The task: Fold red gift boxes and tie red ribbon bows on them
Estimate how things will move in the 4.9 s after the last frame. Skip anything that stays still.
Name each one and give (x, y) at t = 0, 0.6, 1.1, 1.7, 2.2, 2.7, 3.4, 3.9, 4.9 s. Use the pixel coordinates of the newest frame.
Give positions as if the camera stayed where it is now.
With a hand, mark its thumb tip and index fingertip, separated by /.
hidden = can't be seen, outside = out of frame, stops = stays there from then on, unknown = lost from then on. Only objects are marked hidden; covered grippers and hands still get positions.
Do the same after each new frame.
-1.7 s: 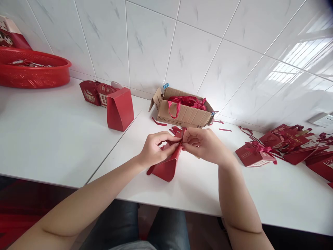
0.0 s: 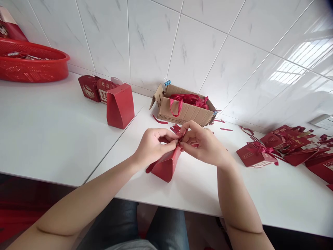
plain red gift box: (166, 165) (165, 162) (165, 162) (166, 162) (166, 161) (166, 162) (171, 158) (171, 158) (165, 159)
left hand: (178, 141)/(181, 140) (178, 139)/(181, 139) (178, 141)/(180, 140) (173, 141)/(180, 138) (177, 137)/(180, 136) (180, 142)/(185, 143) (181, 141)/(187, 143) (181, 142)/(187, 143) (180, 141)/(183, 140)
right hand: (185, 147)/(182, 138) (183, 147)/(181, 138) (183, 148)/(181, 139) (183, 144)/(178, 138) (182, 140)/(179, 136) (186, 143)/(183, 146) (185, 144)/(183, 147) (187, 144)/(184, 147) (185, 142)/(180, 145)

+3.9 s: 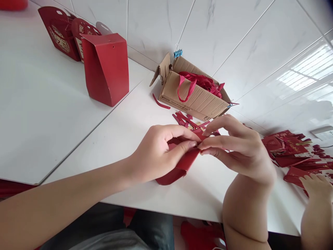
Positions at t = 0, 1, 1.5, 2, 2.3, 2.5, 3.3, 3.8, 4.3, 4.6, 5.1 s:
plain red gift box: (178, 164) (170, 165) (170, 140) (182, 140) (185, 142) (186, 141) (185, 140) (186, 140) (184, 139) (177, 130) (170, 131)
red handle strap: hidden hidden (197, 122) (217, 153) (218, 156) (219, 157) (219, 154) (217, 154) (207, 121) (205, 101) (190, 123)
left hand: (197, 142)/(204, 145) (196, 141)/(199, 139) (198, 131)/(192, 122) (199, 153)/(201, 148) (198, 155)/(204, 153) (200, 155)/(204, 155) (199, 154)/(206, 158) (198, 155)/(199, 159) (191, 138)/(194, 139) (179, 116)/(177, 117) (178, 113)/(176, 115)
right hand: (204, 148)/(200, 151) (203, 144)/(195, 147) (202, 134)/(194, 137) (199, 150)/(208, 147) (201, 156)/(206, 151) (207, 154)/(207, 151) (207, 151)/(205, 151) (206, 150)/(202, 150) (207, 125)/(207, 122) (216, 110)/(215, 114) (183, 119)/(179, 121)

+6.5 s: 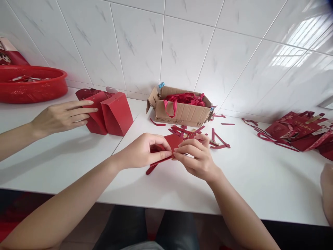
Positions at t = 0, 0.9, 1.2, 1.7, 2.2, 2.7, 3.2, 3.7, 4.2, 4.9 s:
plain red gift box: (169, 146) (164, 147) (164, 147) (164, 146) (168, 147) (167, 150) (160, 161) (159, 160) (162, 158) (162, 158)
red handle strap: hidden hidden hidden hidden hidden hidden (193, 142) (189, 141) (185, 145) (185, 151)
left hand: (171, 155)/(171, 156) (167, 158)/(166, 166) (167, 162)/(169, 167) (166, 160)/(171, 161) (170, 157)/(169, 164) (174, 154)/(169, 159) (183, 146)/(191, 140) (187, 138)/(187, 136) (173, 151)/(176, 153) (173, 152)/(176, 156)
right hand: (177, 152)/(176, 156) (172, 159)/(171, 161) (172, 158)/(172, 160) (173, 156)/(172, 158) (173, 158)/(172, 161) (175, 157)/(172, 161) (175, 158)/(174, 160) (175, 158)/(177, 158) (178, 157)/(176, 155) (177, 157)/(178, 155)

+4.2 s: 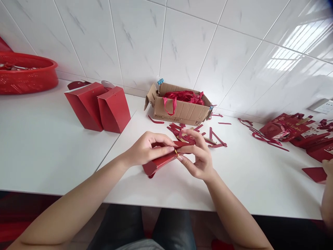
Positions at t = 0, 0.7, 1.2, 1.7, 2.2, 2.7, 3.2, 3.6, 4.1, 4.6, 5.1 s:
plain red gift box: (162, 157) (163, 157) (165, 152) (167, 153) (169, 150) (171, 145) stops
red handle strap: (186, 144) (186, 150) (190, 149) (190, 157) (186, 165) (181, 164) (181, 165) (181, 164) (182, 165) (182, 159) (176, 168)
left hand: (174, 150)/(177, 152) (175, 151)/(177, 155) (171, 157)/(178, 152) (176, 170)/(176, 155) (171, 161)/(172, 160) (168, 161)/(170, 162) (169, 161)/(170, 162) (170, 161)/(170, 161) (171, 161)/(168, 161) (169, 154)/(168, 155) (168, 154)/(169, 159)
right hand: (179, 156)/(178, 154) (179, 156)/(179, 153) (179, 155)/(184, 141) (178, 158)/(181, 156) (176, 160)/(176, 162) (171, 161)/(171, 156) (171, 161)/(172, 159) (172, 161)/(170, 158) (173, 158)/(172, 160) (175, 160)/(178, 153) (180, 160)/(175, 165)

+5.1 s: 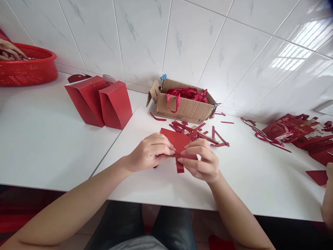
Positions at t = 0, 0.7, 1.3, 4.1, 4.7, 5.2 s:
plain red gift box: (175, 142) (175, 141) (179, 131) (175, 139) (193, 138) (188, 140)
bunch of red ribbons: (187, 94) (187, 94) (187, 94) (187, 94) (187, 94) (189, 103)
left hand: (172, 153)/(173, 157) (171, 152)/(173, 159) (172, 154)/(174, 160) (166, 143)/(165, 134) (171, 115)/(175, 101) (170, 120)/(173, 120)
right hand: (184, 159)/(179, 164) (181, 156)/(177, 158) (180, 156)/(181, 160) (183, 141)/(186, 130) (197, 140)/(200, 134) (191, 148)/(193, 147)

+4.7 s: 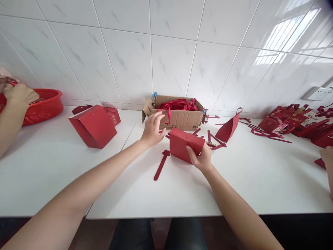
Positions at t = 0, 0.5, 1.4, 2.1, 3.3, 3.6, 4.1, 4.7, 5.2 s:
plain red gift box: (184, 146) (179, 149) (193, 166) (193, 161) (193, 164) (193, 164) (192, 165) (194, 162) (185, 151)
bunch of red ribbons: (180, 106) (180, 114) (180, 119) (184, 119) (174, 117) (173, 116) (172, 106) (174, 110) (179, 104)
left hand: (164, 128)/(164, 115) (165, 132)/(168, 132) (167, 134)/(165, 135) (170, 131)/(178, 119) (169, 121)/(175, 108) (175, 128)/(177, 117) (160, 93)/(159, 92) (174, 108)/(171, 103) (179, 116)/(178, 115)
right hand: (188, 147)/(190, 142) (183, 155)/(184, 155) (200, 141)/(195, 138) (194, 138)/(191, 139) (193, 140)/(188, 140) (193, 140)/(188, 141) (192, 140)/(188, 141) (198, 138)/(189, 132) (194, 139)/(191, 136)

